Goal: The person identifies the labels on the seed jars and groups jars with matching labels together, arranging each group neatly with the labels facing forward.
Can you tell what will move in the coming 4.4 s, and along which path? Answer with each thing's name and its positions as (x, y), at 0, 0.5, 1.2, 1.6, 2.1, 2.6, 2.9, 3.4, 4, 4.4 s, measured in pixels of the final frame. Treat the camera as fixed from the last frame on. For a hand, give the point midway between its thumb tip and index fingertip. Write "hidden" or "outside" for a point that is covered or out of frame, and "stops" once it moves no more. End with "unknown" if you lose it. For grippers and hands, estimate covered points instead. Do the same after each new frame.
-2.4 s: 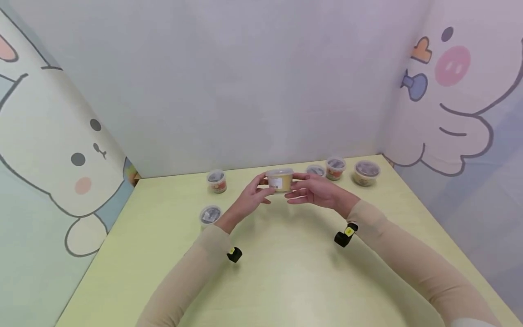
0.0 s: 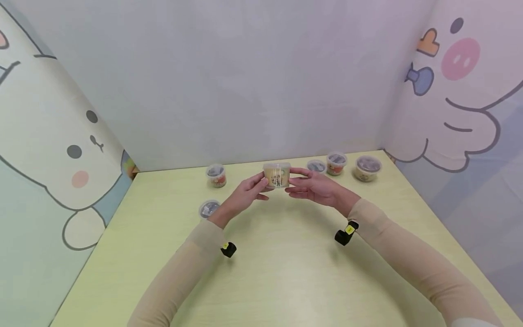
wide seed jar with yellow label: (277, 175) (276, 177) (266, 185) (256, 197) (245, 205) (239, 208) stops
left hand: (269, 177) (268, 179) (256, 189) (246, 204) (234, 211) (228, 216) (227, 216) (227, 218) (230, 205) (268, 186)
right hand: (290, 176) (290, 177) (277, 181) (263, 195) (250, 203) (243, 207) (242, 206) (242, 207) (252, 201) (295, 167)

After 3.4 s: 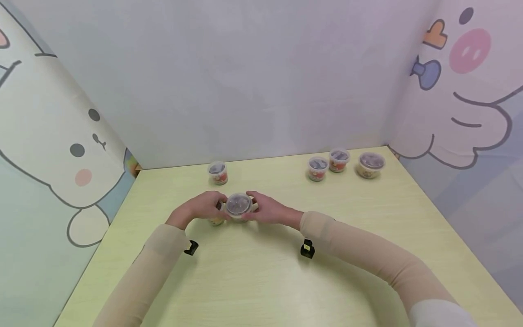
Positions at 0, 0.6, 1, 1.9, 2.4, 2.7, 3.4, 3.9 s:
seed jar with red label: (317, 168) (317, 168) (316, 171) (314, 175) (314, 180) stops
left hand: (227, 216) (231, 203) (269, 184) (309, 171) (308, 175) (308, 175) (308, 179) (308, 181)
right hand: (243, 205) (253, 199) (296, 165) (320, 162) (320, 174) stops

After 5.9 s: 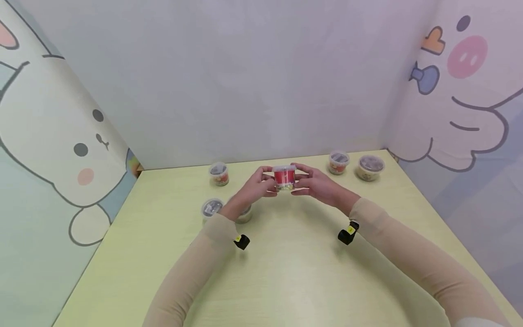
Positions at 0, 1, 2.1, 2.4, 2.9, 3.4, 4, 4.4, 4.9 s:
seed jar with red label: (284, 178) (281, 178) (280, 178) (280, 178) (280, 178) (277, 175) (264, 160) (252, 153) (243, 161)
left hand: (275, 175) (277, 177) (274, 177) (275, 177) (275, 178) (272, 174) (258, 160) (247, 152) (240, 166)
right hand: (294, 174) (289, 175) (288, 172) (288, 172) (289, 172) (287, 169) (273, 151) (258, 142) (246, 152)

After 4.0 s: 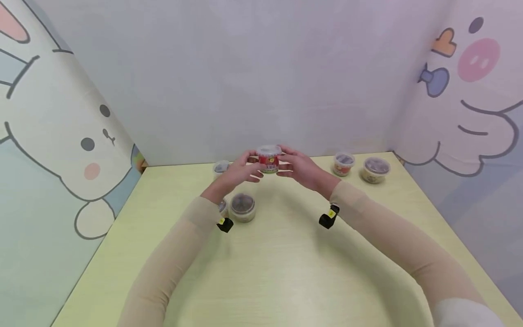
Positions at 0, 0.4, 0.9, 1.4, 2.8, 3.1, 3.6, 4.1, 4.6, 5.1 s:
seed jar with red label: (269, 159) (258, 152) (247, 160) (246, 171) stops
left hand: (263, 159) (252, 151) (244, 165) (241, 175) (238, 176) (239, 176) (239, 168) (280, 159) (327, 165) (336, 163)
right hand: (278, 150) (263, 141) (250, 151) (249, 164) (247, 163) (248, 164) (258, 166) (320, 144) (347, 150) (346, 156)

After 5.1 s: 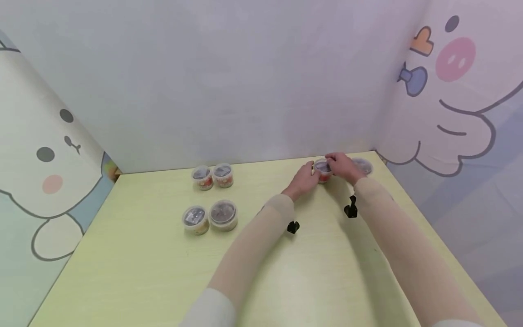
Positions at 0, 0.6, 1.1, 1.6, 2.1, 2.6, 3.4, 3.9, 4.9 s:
seed jar with red label: (323, 170) (322, 172) (322, 173) (321, 175) (313, 185) (296, 199) (263, 200) (264, 200) (266, 197)
left hand: (319, 166) (319, 167) (318, 167) (317, 170) (308, 180) (290, 200) (257, 187) (256, 190) (256, 199)
right hand: (329, 158) (327, 161) (328, 163) (327, 165) (319, 178) (301, 193) (274, 189) stops

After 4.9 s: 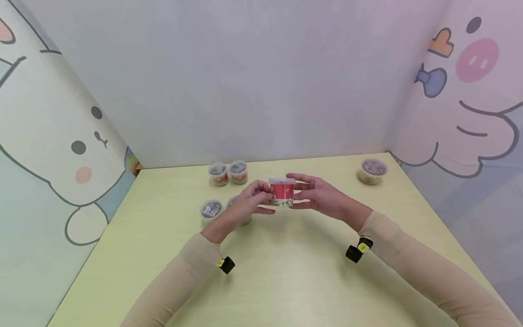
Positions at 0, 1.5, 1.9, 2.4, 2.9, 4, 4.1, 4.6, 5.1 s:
seed jar with red label: (282, 192) (284, 195) (284, 196) (283, 197) (283, 197) (268, 174) stops
left hand: (272, 194) (279, 198) (277, 199) (277, 200) (276, 200) (262, 174) stops
right hand: (291, 187) (290, 189) (288, 191) (288, 192) (287, 192) (277, 169) (278, 169) (274, 166) (271, 166)

